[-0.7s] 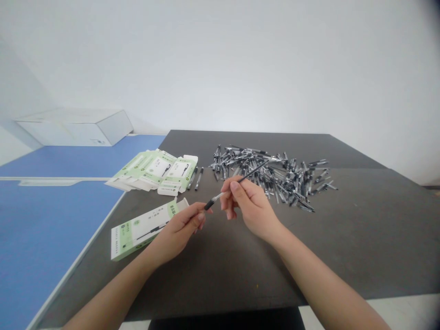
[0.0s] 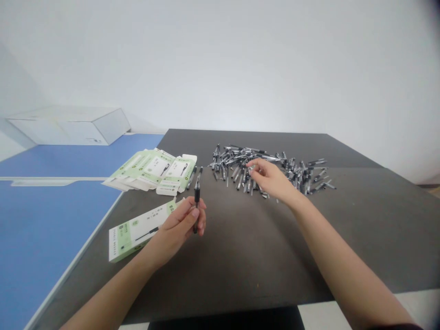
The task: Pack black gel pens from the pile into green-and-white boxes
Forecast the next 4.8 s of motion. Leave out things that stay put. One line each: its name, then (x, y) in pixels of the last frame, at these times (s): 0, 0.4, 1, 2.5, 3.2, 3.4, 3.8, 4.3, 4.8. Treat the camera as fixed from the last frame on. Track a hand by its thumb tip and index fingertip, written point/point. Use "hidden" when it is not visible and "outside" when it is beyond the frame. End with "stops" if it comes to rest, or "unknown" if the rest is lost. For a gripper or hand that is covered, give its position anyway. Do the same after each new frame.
clear pen barrel with black grip: (197, 208) (195, 205) (195, 204) (210, 219) (211, 223) (209, 220) (207, 224) (206, 229) (206, 230)
small silver pen tip cone: hidden hidden (231, 166) (234, 194) (228, 206) (226, 205) (222, 207) (220, 213) (221, 215)
left hand: (200, 208)/(204, 211) (201, 206)/(203, 209) (201, 205)/(203, 208) (213, 216)/(218, 231) (217, 222)/(216, 233) (216, 220)/(216, 226) (212, 214)/(211, 219) (209, 209)/(218, 232) (213, 213)/(218, 231)
right hand: (251, 174)/(244, 170) (237, 170)/(232, 170) (233, 167)/(234, 171) (235, 195)/(234, 194) (228, 206)/(227, 209) (225, 205)/(226, 205) (221, 207)/(223, 207) (218, 210)/(222, 212) (219, 211)/(223, 214)

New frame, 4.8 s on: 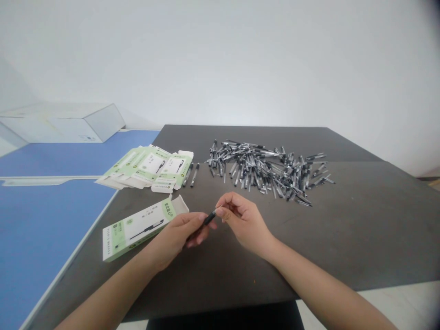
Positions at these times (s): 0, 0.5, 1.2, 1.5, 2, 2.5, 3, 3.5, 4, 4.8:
clear pen barrel with black grip: (201, 227) (202, 230) (201, 219) (197, 217) (203, 221) (199, 210) (189, 201) (195, 203) (197, 204) (198, 208)
small silver pen tip cone: (216, 213) (216, 213) (216, 207) (213, 206) (220, 202) (217, 193) (205, 182) (210, 185) (213, 187) hidden
clear pen cap with black clip: hidden hidden hidden hidden hidden hidden (220, 165) (223, 156) (220, 179) (216, 189)
left hand: (208, 211)/(214, 228) (210, 213)/(215, 237) (208, 216)/(210, 229) (206, 215)/(210, 216) (204, 224)/(206, 239) (200, 215)/(205, 215) (191, 204)/(195, 213) (196, 206)/(200, 215) (201, 206)/(202, 215) (197, 211)/(202, 220)
right hand: (213, 209)/(218, 211) (213, 209)/(217, 211) (215, 202)/(218, 207) (213, 202)/(215, 207) (220, 197)/(216, 199) (215, 192)/(216, 196) (215, 163)/(219, 161) (224, 156)/(218, 154) (219, 170)/(218, 172) (210, 190)/(214, 190)

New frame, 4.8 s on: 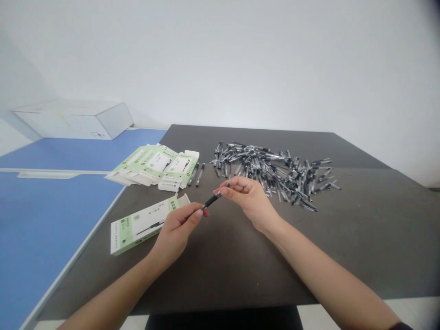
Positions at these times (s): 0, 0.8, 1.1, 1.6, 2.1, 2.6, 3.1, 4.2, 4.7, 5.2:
open green-and-white pen box: (147, 224) (155, 225) (162, 220) (165, 219) (145, 225) (145, 230) hidden (141, 228) stops
clear pen barrel with black grip: (204, 207) (214, 184) (198, 190) hidden hidden hidden hidden hidden hidden hidden
clear pen cap with black clip: (223, 189) (232, 174) (221, 177) hidden hidden hidden hidden hidden hidden hidden
clear pen barrel with black grip: hidden hidden hidden hidden hidden hidden (221, 137) (240, 216) (207, 221) (217, 225)
thin black ink refill: hidden hidden hidden hidden hidden hidden hidden hidden (237, 219) (250, 199)
left hand: (203, 210)/(207, 219) (171, 231)/(165, 208) (175, 229)/(165, 200) (174, 229)/(159, 200) (164, 224)/(156, 205) (161, 234)/(157, 212) unknown
right hand: (218, 189)/(221, 190) (230, 173)/(233, 168) (217, 181)/(214, 176) (190, 197)/(178, 183) (223, 145)/(227, 141) unknown

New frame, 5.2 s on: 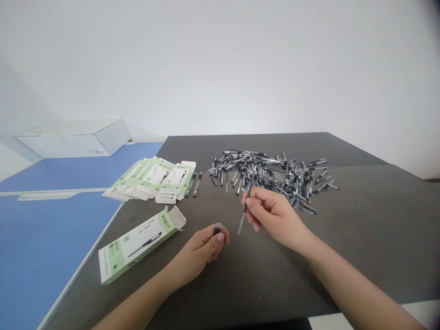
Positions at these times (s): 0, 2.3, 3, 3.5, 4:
clear pen barrel with black grip: (215, 237) hidden (202, 241) (216, 245) (218, 244)
small silver pen tip cone: hidden hidden hidden (235, 216) (227, 229)
right hand: (243, 201)/(244, 211) (205, 159)/(207, 154) (232, 221)/(231, 229) (234, 209)/(236, 216) (226, 223)/(230, 232)

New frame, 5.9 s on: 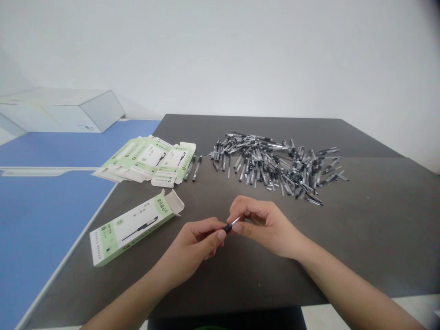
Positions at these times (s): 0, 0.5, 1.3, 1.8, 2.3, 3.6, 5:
clear pen barrel with black grip: (217, 235) (217, 235) (215, 242) (211, 228) (211, 221) (200, 211) (227, 206)
small silver pen tip cone: (234, 222) (233, 221) (232, 224) (229, 217) (231, 205) (215, 188) hidden
clear pen cap with black clip: hidden hidden hidden hidden hidden (222, 167) (247, 189)
left hand: (231, 231)/(225, 247) (230, 231)/(227, 242) (224, 223)/(231, 247) (221, 225)/(224, 231) (211, 226)/(216, 230) (201, 211)/(207, 226) (204, 220)/(210, 205)
right hand: (228, 229)/(229, 223) (228, 223)/(230, 225) (228, 228)/(234, 231) (226, 219)/(228, 221) (225, 207)/(231, 212) (224, 166)/(224, 161) (243, 192)/(244, 188)

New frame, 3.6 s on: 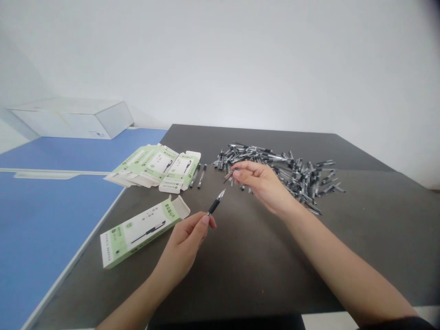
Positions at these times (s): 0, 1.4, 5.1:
open green-and-white pen box: (141, 232) (141, 232) (203, 249)
clear pen barrel with black grip: (208, 215) (234, 211) hidden
clear pen cap with black clip: (230, 175) (253, 195) hidden
left hand: (209, 215)/(213, 231) (213, 224)/(216, 210) (206, 249)/(183, 216)
right hand: (232, 174)/(231, 170) (249, 198)/(249, 195) (238, 298)/(215, 253)

